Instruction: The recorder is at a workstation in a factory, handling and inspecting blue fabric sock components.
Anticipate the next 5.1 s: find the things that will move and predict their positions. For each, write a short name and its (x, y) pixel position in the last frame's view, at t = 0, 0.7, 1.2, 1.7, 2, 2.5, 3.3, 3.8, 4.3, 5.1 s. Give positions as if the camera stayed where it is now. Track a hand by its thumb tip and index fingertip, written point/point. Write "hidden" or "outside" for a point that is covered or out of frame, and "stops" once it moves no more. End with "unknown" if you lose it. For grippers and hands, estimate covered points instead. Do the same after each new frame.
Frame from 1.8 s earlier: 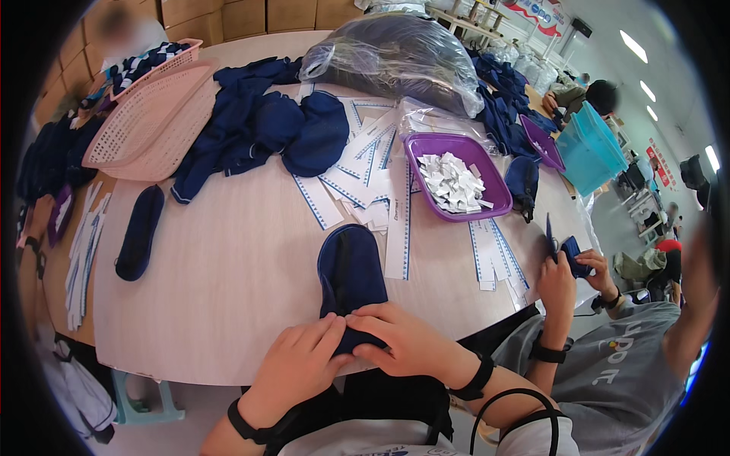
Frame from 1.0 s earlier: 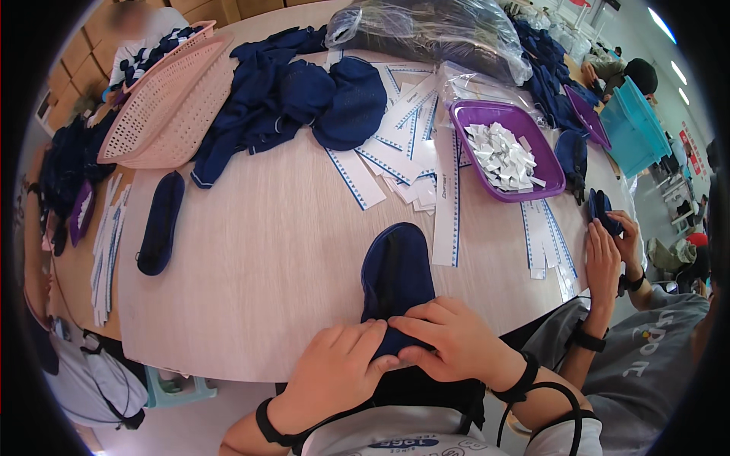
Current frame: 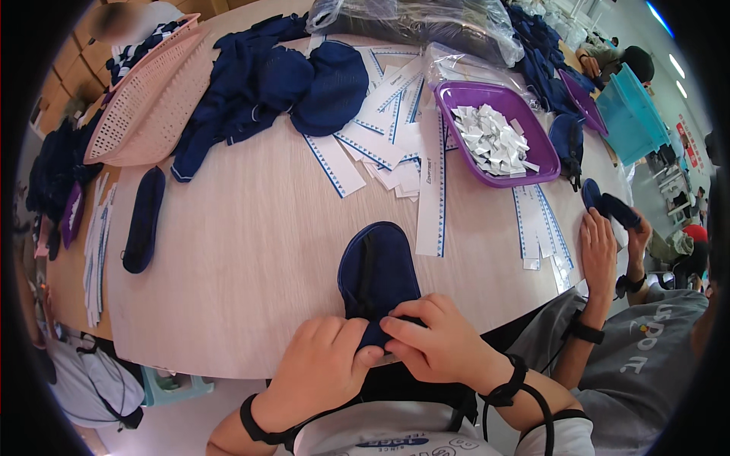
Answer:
navy blue fabric eye mask: (379, 280) (372, 277) (378, 286) (378, 283) (374, 275) (379, 297) (382, 301) (382, 304) (380, 297) (385, 326)
left hand: (377, 353)/(363, 329) (370, 326)/(366, 315) (368, 337)/(360, 315) (360, 329)/(359, 308) (356, 316)/(352, 298) (376, 371)/(371, 336) (381, 368)/(369, 329) (386, 358)/(366, 320) (380, 359)/(373, 326) (383, 364)/(375, 326)
right hand: (390, 347)/(383, 328) (389, 326)/(379, 311) (392, 355)/(380, 330) (390, 349)/(376, 322) (383, 336)/(371, 310) (391, 354)/(379, 332) (396, 357)/(380, 330) (396, 351)/(379, 325) (393, 337)/(379, 307) (402, 355)/(389, 327)

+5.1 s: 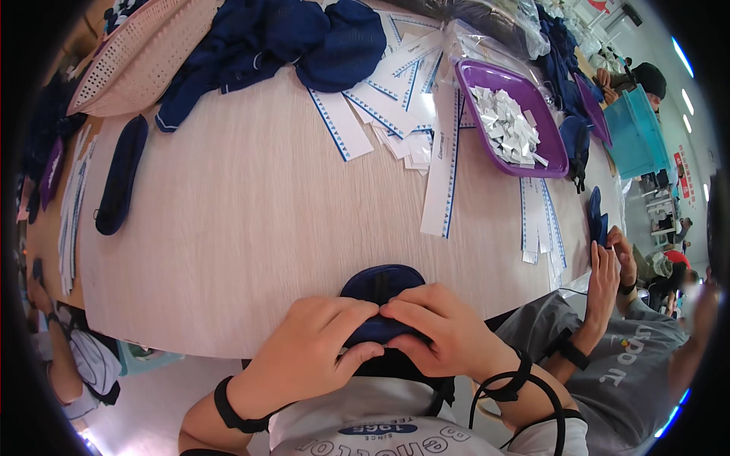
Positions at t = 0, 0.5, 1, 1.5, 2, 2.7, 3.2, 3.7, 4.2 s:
navy blue fabric eye mask: (381, 308) (387, 306) (386, 321) (374, 317) (390, 311) (389, 291) (377, 311) (382, 318) (389, 336)
left hand: (376, 350)/(372, 308) (373, 345)/(378, 308) (372, 356)/(375, 322) (371, 341)/(367, 300) (370, 342)/(370, 302) (378, 320)/(380, 258) (382, 334)/(381, 275) (397, 355)/(382, 293) (401, 358)/(388, 309)
right hand: (396, 340)/(387, 309) (391, 323)/(385, 292) (392, 338)/(385, 306) (391, 334)/(382, 302) (389, 326)/(379, 291) (390, 303)/(385, 269) (387, 326)/(382, 283) (396, 309)/(386, 285) (409, 350)/(404, 309)

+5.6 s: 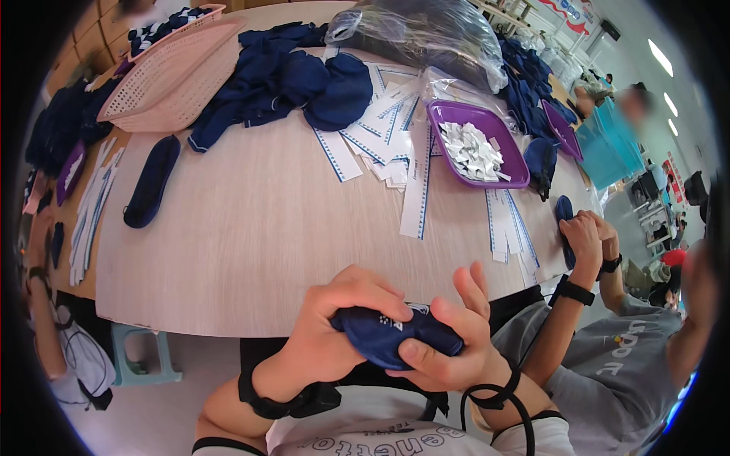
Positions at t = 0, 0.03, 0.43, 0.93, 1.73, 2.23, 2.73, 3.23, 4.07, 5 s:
navy blue fabric eye mask: (395, 335) (396, 337) (397, 348) (391, 332) (386, 397) (310, 353) (307, 330) (338, 323) (382, 360) (358, 329)
white paper band with blue border: (417, 180) (417, 180) (417, 180) (417, 180) (417, 180) (417, 180) (416, 183) (392, 259) (339, 246) (439, 297)
left hand: (399, 338)/(405, 314) (399, 347)/(405, 320) (393, 378)/(406, 331) (374, 349)/(374, 341) (387, 394)/(388, 354) (298, 384)/(280, 289) (293, 354)/(284, 300) (331, 348)/(321, 303) (388, 403)/(379, 367) (369, 363)/(346, 283)
right hand: (394, 351)/(401, 344) (394, 353)/(402, 347) (400, 366)/(406, 344) (389, 358)/(390, 343) (391, 434)/(388, 443) (403, 268)/(424, 228) (384, 268)/(413, 222) (415, 339)/(411, 332) (434, 343)/(435, 303) (456, 275)/(455, 263)

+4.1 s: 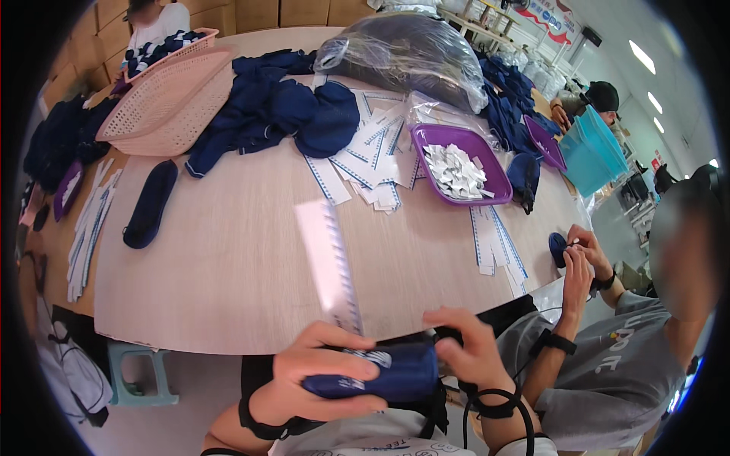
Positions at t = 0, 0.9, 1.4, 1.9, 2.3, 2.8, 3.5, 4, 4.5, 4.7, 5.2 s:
navy blue fabric eye mask: (374, 370) (349, 341) (361, 307) (361, 311) (359, 327) (367, 331) (373, 341) (375, 343) stops
white paper band with blue border: (328, 268) (425, 309) (399, 323) (378, 321) (366, 331) (361, 341) (368, 354) (369, 353) (372, 356) (371, 357) (367, 360)
left hand: (382, 409)/(370, 373) (360, 372)/(336, 299) (376, 325)/(366, 290) (380, 337)/(367, 297) (375, 347)/(367, 311) (384, 360)/(374, 315) (389, 377)/(380, 328) (392, 372)/(381, 331) (390, 374)/(385, 336) (387, 367)/(385, 337) (386, 379)/(383, 339)
right hand: (423, 353)/(422, 316) (438, 287)/(436, 276) (396, 316)/(406, 300) (382, 324)/(394, 293) (376, 352)/(360, 330) (368, 357)/(355, 339) (388, 361)/(370, 352) (375, 366)/(376, 350) (385, 372)/(379, 356) (383, 369)/(377, 356) (378, 369)/(373, 359)

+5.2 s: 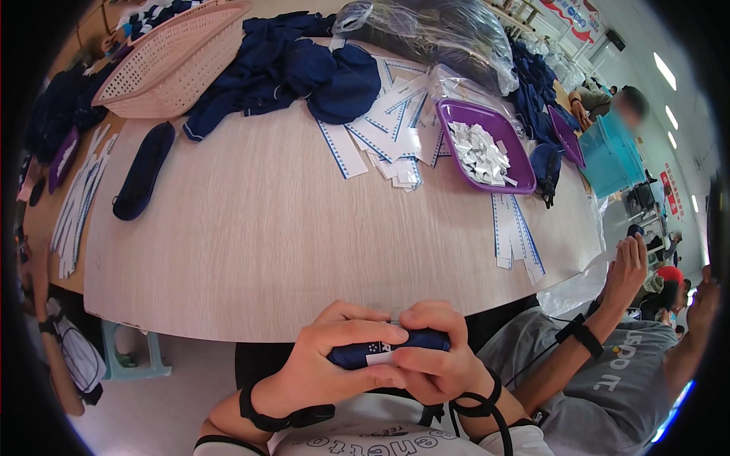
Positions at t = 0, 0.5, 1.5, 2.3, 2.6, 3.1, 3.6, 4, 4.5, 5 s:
navy blue fabric eye mask: (389, 347) (390, 349) (388, 348) (403, 364) (363, 361) (371, 357) (377, 353) (367, 337) (376, 313) (424, 325)
white paper band with blue border: (380, 358) (386, 358) (390, 373) (398, 387) (365, 393) (358, 368) (370, 364) (348, 347) (368, 330) (383, 335)
left hand: (400, 381)/(402, 338) (400, 376)/(404, 340) (403, 380)/(402, 345) (409, 389)/(412, 353) (376, 388)/(372, 355) (384, 383)/(379, 347) (391, 386)/(385, 343) (379, 365)/(365, 324) (371, 332)/(342, 281) (418, 353)/(380, 290)
right hand: (390, 367)/(389, 359) (395, 369)/(399, 363) outside outside (438, 409)/(434, 374) (381, 383)/(370, 376) (386, 369)/(381, 369) (372, 361)/(368, 345) (379, 349)/(374, 329) (433, 364)/(433, 358)

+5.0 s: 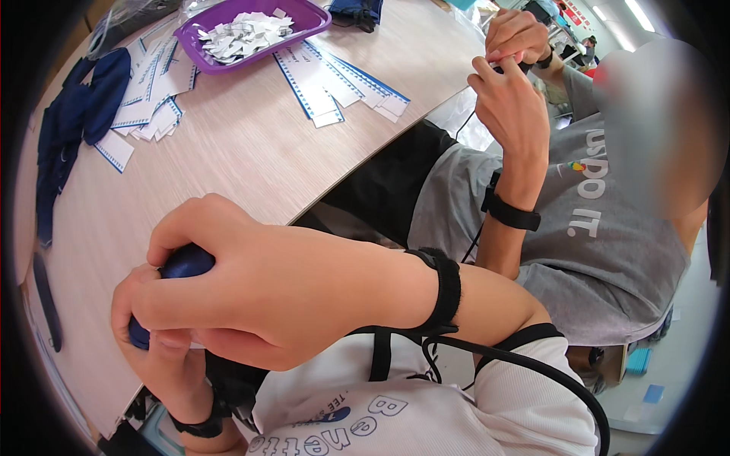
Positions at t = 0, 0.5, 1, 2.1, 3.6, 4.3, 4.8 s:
navy blue fabric eye mask: (171, 291) (176, 296) (183, 315) (99, 346) (150, 337) (159, 318) (108, 323)
white paper band with blue border: (154, 324) (161, 323) (186, 330) hidden (204, 387) (208, 374) (134, 366)
left hand: (162, 337)/(154, 269) (187, 330)/(166, 284) (216, 337)/(174, 297) (153, 382)/(100, 385) (194, 329)/(136, 295) (195, 317)/(162, 291) (132, 348)/(96, 321)
right hand: (198, 339)/(161, 341) (210, 337)/(170, 329) (215, 341)/(180, 333) (208, 276)/(235, 317) (178, 372)/(167, 361) (183, 356)/(178, 361) (192, 342)/(128, 245)

